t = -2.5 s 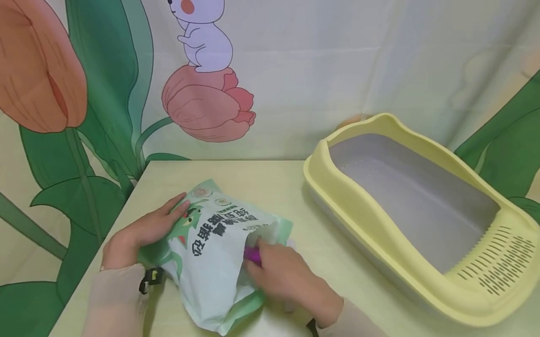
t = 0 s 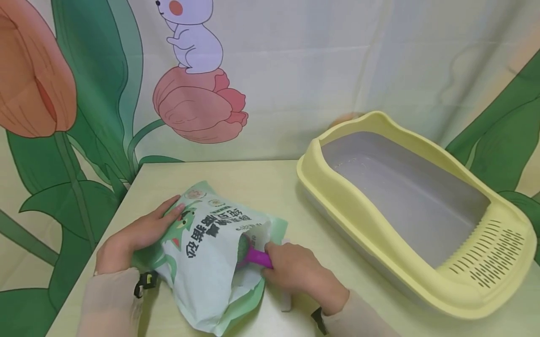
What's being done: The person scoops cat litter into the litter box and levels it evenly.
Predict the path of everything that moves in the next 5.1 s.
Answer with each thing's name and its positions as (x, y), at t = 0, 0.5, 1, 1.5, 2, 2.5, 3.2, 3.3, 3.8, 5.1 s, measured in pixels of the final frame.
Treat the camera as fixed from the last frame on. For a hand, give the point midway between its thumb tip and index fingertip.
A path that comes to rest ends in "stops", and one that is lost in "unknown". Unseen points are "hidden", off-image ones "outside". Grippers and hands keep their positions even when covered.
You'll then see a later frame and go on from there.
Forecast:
purple plastic scoop: (251, 255) (254, 252) (256, 250) (258, 245) (261, 246) (267, 247) (281, 257) (284, 258) (299, 259) (365, 209)
right hand: (263, 257) (264, 256) (265, 255) (263, 250) (273, 252) (279, 254) (298, 267) (302, 268) (322, 273) (379, 237)

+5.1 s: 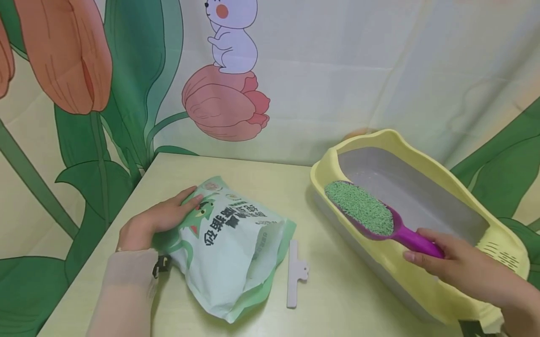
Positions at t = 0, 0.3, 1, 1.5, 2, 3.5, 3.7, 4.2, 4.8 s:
purple plastic scoop: (376, 218) (400, 198) (421, 180) (423, 178) (427, 175) (444, 153) (443, 152) (440, 155) (430, 163)
right hand: (388, 246) (405, 229) (417, 207) (415, 206) (417, 202) (436, 181) (438, 179) (436, 181) (429, 188)

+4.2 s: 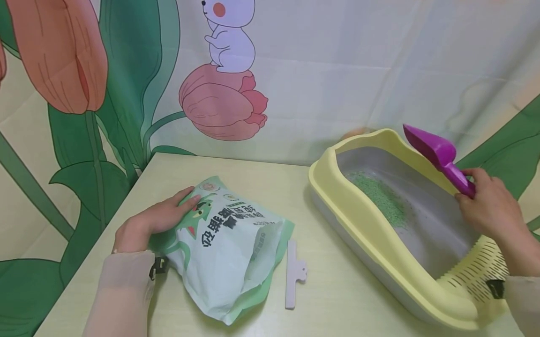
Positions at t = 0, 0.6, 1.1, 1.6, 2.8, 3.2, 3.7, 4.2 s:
purple plastic scoop: (437, 154) (428, 163) (407, 177) (375, 208) (298, 270) (284, 274) (275, 262) (267, 252)
right hand: (433, 180) (426, 188) (410, 198) (388, 222) (315, 262) (298, 260) (292, 260) (279, 252)

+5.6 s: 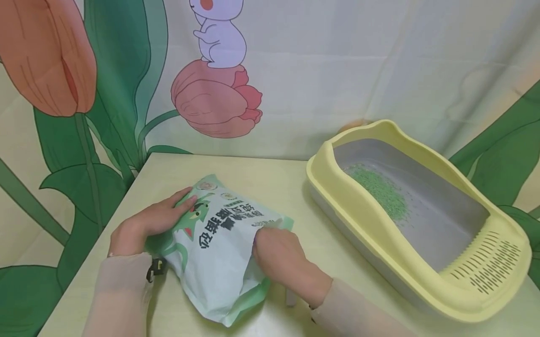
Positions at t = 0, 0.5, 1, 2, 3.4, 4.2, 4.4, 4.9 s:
purple plastic scoop: hidden hidden hidden hidden (270, 242) (273, 245) (275, 248) (286, 253)
right hand: (256, 238) (250, 234) (254, 245) (251, 233) (274, 248) (280, 254) (284, 258) (299, 265)

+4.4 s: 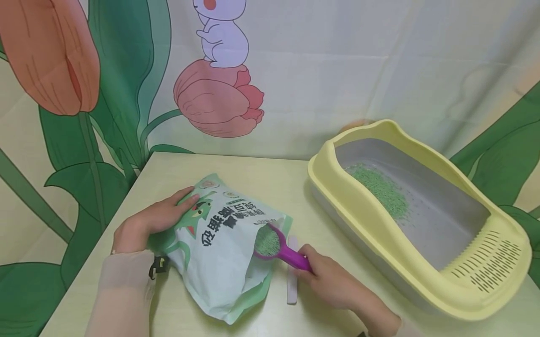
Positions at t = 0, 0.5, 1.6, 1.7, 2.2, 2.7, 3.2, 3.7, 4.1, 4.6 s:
purple plastic scoop: (277, 247) (287, 253) (310, 260) (313, 260) (328, 261) (359, 235) (394, 208) (423, 195) (436, 191) (438, 191)
right hand: (286, 258) (300, 265) (330, 279) (333, 280) (348, 279) (374, 262) (402, 242) (420, 229) (428, 224) (428, 222)

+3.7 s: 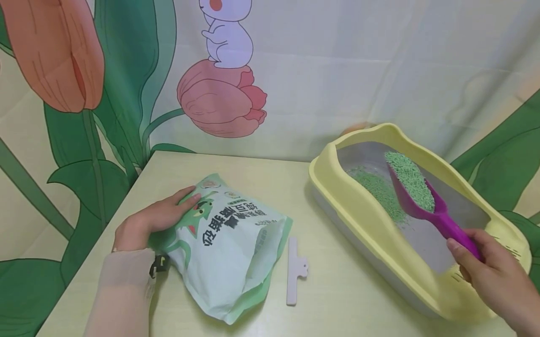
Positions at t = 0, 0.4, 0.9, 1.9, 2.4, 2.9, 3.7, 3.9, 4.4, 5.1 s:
purple plastic scoop: (424, 198) (437, 195) (440, 195) (445, 195) (454, 191) (454, 192) (473, 187) (489, 186) (487, 187) (449, 192)
right hand: (422, 233) (429, 228) (429, 226) (434, 222) (440, 222) (443, 224) (454, 225) (461, 224) (463, 225) (437, 229)

